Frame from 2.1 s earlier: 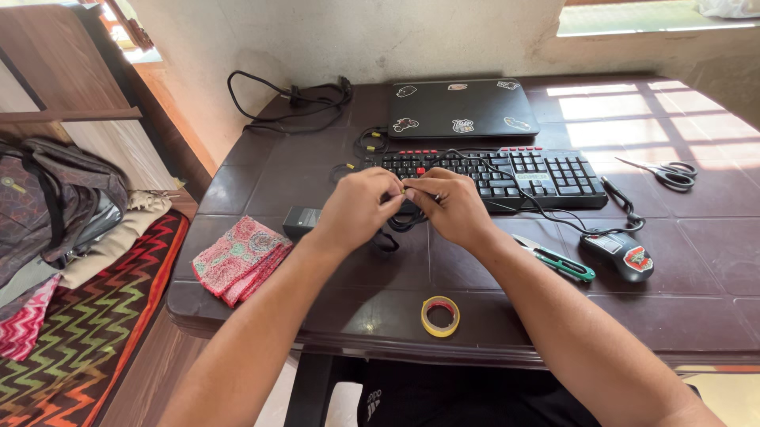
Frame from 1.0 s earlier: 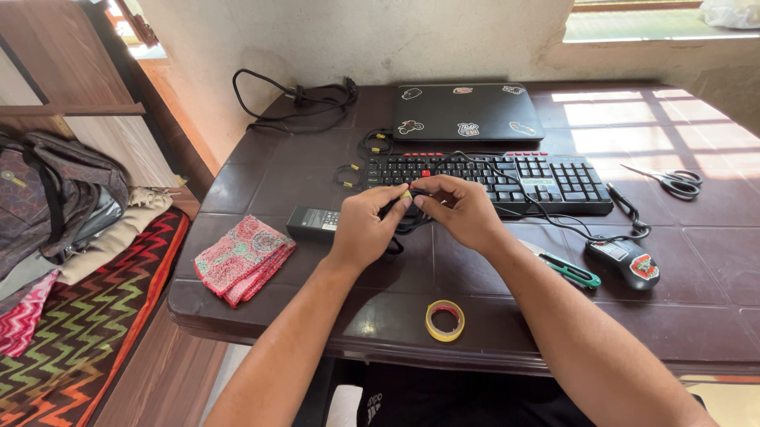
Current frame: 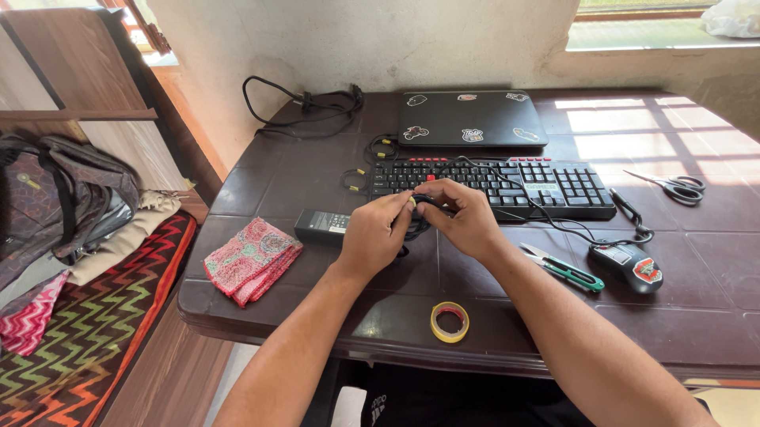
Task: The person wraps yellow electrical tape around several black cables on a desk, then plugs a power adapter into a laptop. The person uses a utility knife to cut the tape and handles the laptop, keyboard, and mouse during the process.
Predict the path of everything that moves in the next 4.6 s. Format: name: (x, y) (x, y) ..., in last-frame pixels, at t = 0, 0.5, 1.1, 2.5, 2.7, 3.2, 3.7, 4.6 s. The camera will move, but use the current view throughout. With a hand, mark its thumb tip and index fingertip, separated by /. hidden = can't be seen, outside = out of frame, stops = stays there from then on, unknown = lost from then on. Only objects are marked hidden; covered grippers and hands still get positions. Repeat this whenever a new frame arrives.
black power adapter with coiled cable: (413, 221) (412, 217) (416, 214) (414, 217) (412, 218) (420, 213) (454, 227) (454, 227)
yellow tape roll: (449, 321) (449, 321) (449, 321) (449, 321) (449, 321) (449, 321) (449, 321) (494, 272)
left hand: (410, 204)/(411, 190) (417, 214)/(409, 195) (410, 216)/(408, 198) (404, 215)/(403, 198) (402, 215)/(400, 201) (408, 217)/(403, 189) (437, 236)/(447, 221) (468, 293)/(466, 264)
right hand: (422, 208)/(419, 191) (416, 213)/(416, 189) (416, 208)/(414, 192) (416, 201)/(417, 195) (416, 201)/(416, 196) (457, 177)/(456, 165) (509, 223)/(504, 217) (476, 290)/(481, 246)

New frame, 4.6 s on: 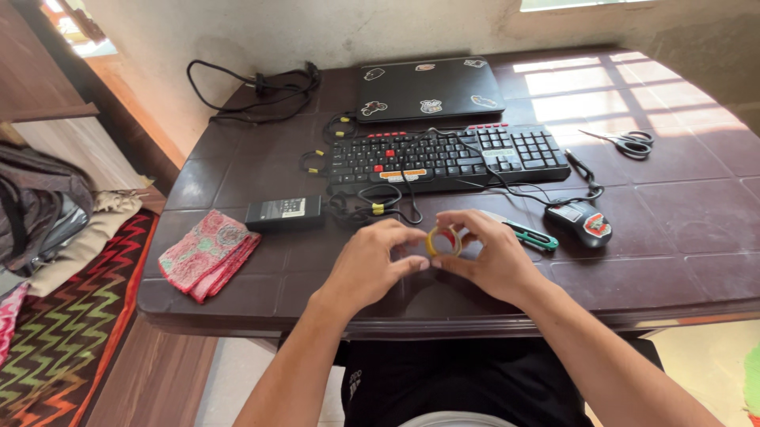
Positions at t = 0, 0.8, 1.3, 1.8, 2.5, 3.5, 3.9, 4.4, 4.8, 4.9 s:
yellow tape roll: (444, 243) (460, 221) (458, 230) (463, 226) (465, 222) (465, 237) (457, 225) (453, 228) (462, 221) (461, 220)
left hand: (427, 267)/(424, 238) (441, 223)/(440, 216) (436, 219)/(433, 214) (428, 209)/(432, 209) (403, 204)/(424, 203) (442, 217)/(446, 215) (442, 217)/(437, 211) (436, 214)/(432, 215) (447, 231)/(427, 203) (449, 233)/(427, 201)
right hand: (436, 263)/(439, 219) (453, 240)/(456, 202) (450, 251)/(464, 226) (473, 236)/(460, 214) (455, 233)/(459, 213) (447, 261)/(455, 218) (445, 247)/(446, 205) (442, 244)/(450, 215) (446, 234)/(455, 209) (447, 238)/(454, 207)

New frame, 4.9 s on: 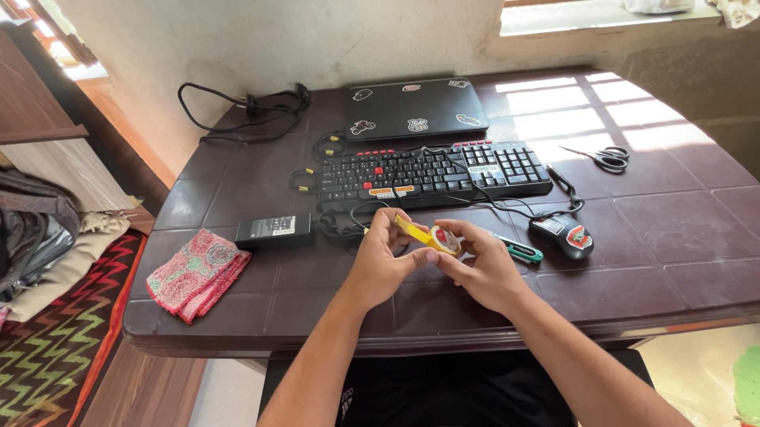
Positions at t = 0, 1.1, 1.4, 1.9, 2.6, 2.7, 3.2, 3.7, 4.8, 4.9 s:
green-handled snips: (519, 250) (519, 250) (519, 250) (519, 250) (519, 250) (519, 250) (519, 250) (519, 250) (488, 223) (486, 228)
left hand: (433, 253)/(412, 222) (424, 246)/(400, 231) (426, 245)/(397, 231) (426, 246)/(398, 227) (435, 253)/(404, 236) (434, 250)/(404, 236) (431, 245)/(401, 234) (429, 249)/(392, 224) (432, 251)/(399, 226) (432, 254)/(399, 228)
right hand: (432, 258)/(437, 228) (429, 257)/(439, 233) (429, 256)/(440, 233) (431, 259)/(443, 222) (439, 267)/(435, 221) (441, 267)/(438, 224) (437, 263)/(445, 226) (448, 273)/(452, 213) (487, 239)/(483, 234) (472, 236)/(459, 222)

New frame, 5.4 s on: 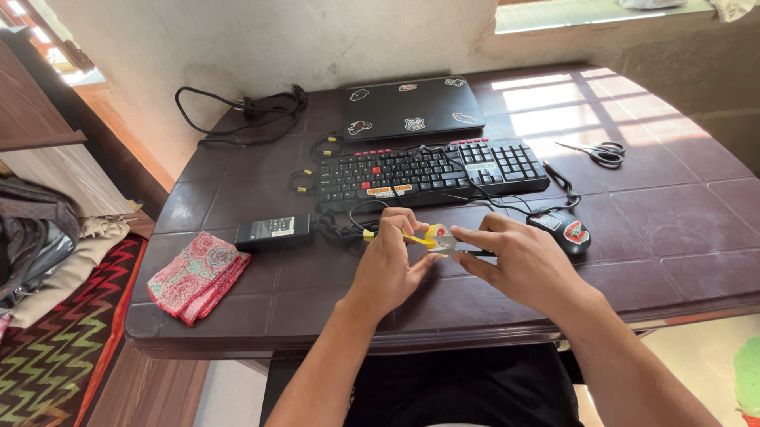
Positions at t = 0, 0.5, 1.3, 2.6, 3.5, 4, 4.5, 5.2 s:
black power adapter with coiled cable: (348, 223) (348, 223) (348, 223) (348, 223) (348, 223) (348, 223) (363, 230) (358, 229)
yellow tape roll: (439, 240) (439, 241) (440, 244) (452, 252) (475, 268) stops
green-handled snips: (470, 248) (465, 249) (463, 251) (501, 258) stops
strip of yellow tape: hidden hidden hidden (406, 231) (431, 231) (439, 226) (429, 236) (383, 184)
left hand: (438, 256)/(410, 232) (443, 258)/(419, 237) (445, 260)/(420, 237) (442, 261)/(403, 219) (413, 237)/(435, 229) (357, 205)/(362, 192) (374, 243)/(377, 228) (353, 222)/(361, 204)
right hand: (456, 262)/(453, 230) (453, 263)/(447, 235) (453, 259)/(452, 243) (451, 282)/(444, 231) (438, 244)/(440, 220) (453, 238)/(447, 234) (440, 246)/(436, 247) (372, 243)/(389, 188)

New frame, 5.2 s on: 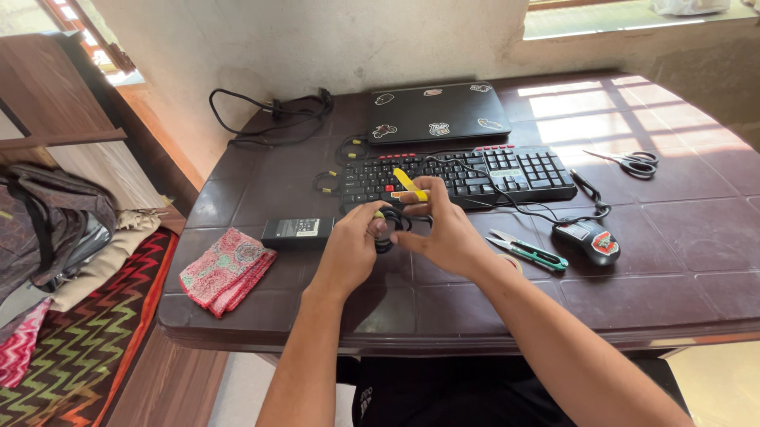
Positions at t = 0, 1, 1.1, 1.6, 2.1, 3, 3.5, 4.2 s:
black power adapter with coiled cable: (386, 225) (380, 210) (379, 208) (388, 218) (376, 219) (375, 216) (367, 217) (356, 229)
strip of yellow tape: (408, 184) (419, 169) (436, 152) (391, 192) (399, 180) (413, 168) (393, 219) (391, 213)
left hand: (378, 220)/(386, 202) (396, 232)/(389, 216) (396, 233)/(389, 217) (387, 236)/(391, 222) (391, 219)/(377, 205) (380, 213)/(378, 197) (380, 213)/(380, 199) (385, 219)/(386, 201)
right hand: (396, 241)/(414, 188) (402, 204)/(422, 174) (409, 195)/(441, 158) (397, 237)/(405, 189) (396, 213)/(405, 180) (406, 200)/(424, 173) (405, 222)/(411, 212) (396, 220)/(390, 204)

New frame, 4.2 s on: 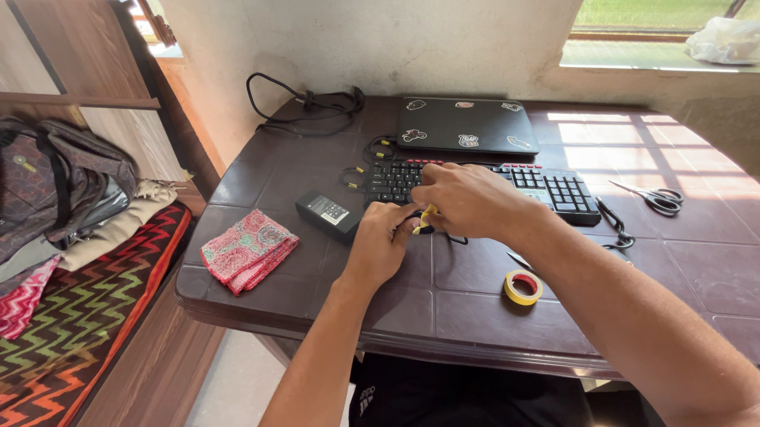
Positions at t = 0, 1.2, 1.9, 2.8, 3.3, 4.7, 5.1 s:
right hand: (430, 222)/(426, 205) (432, 230)/(437, 207) (434, 228)/(431, 213) (432, 240)/(429, 211) (430, 229)/(429, 209) (426, 240)/(427, 207) (430, 224)/(427, 202)

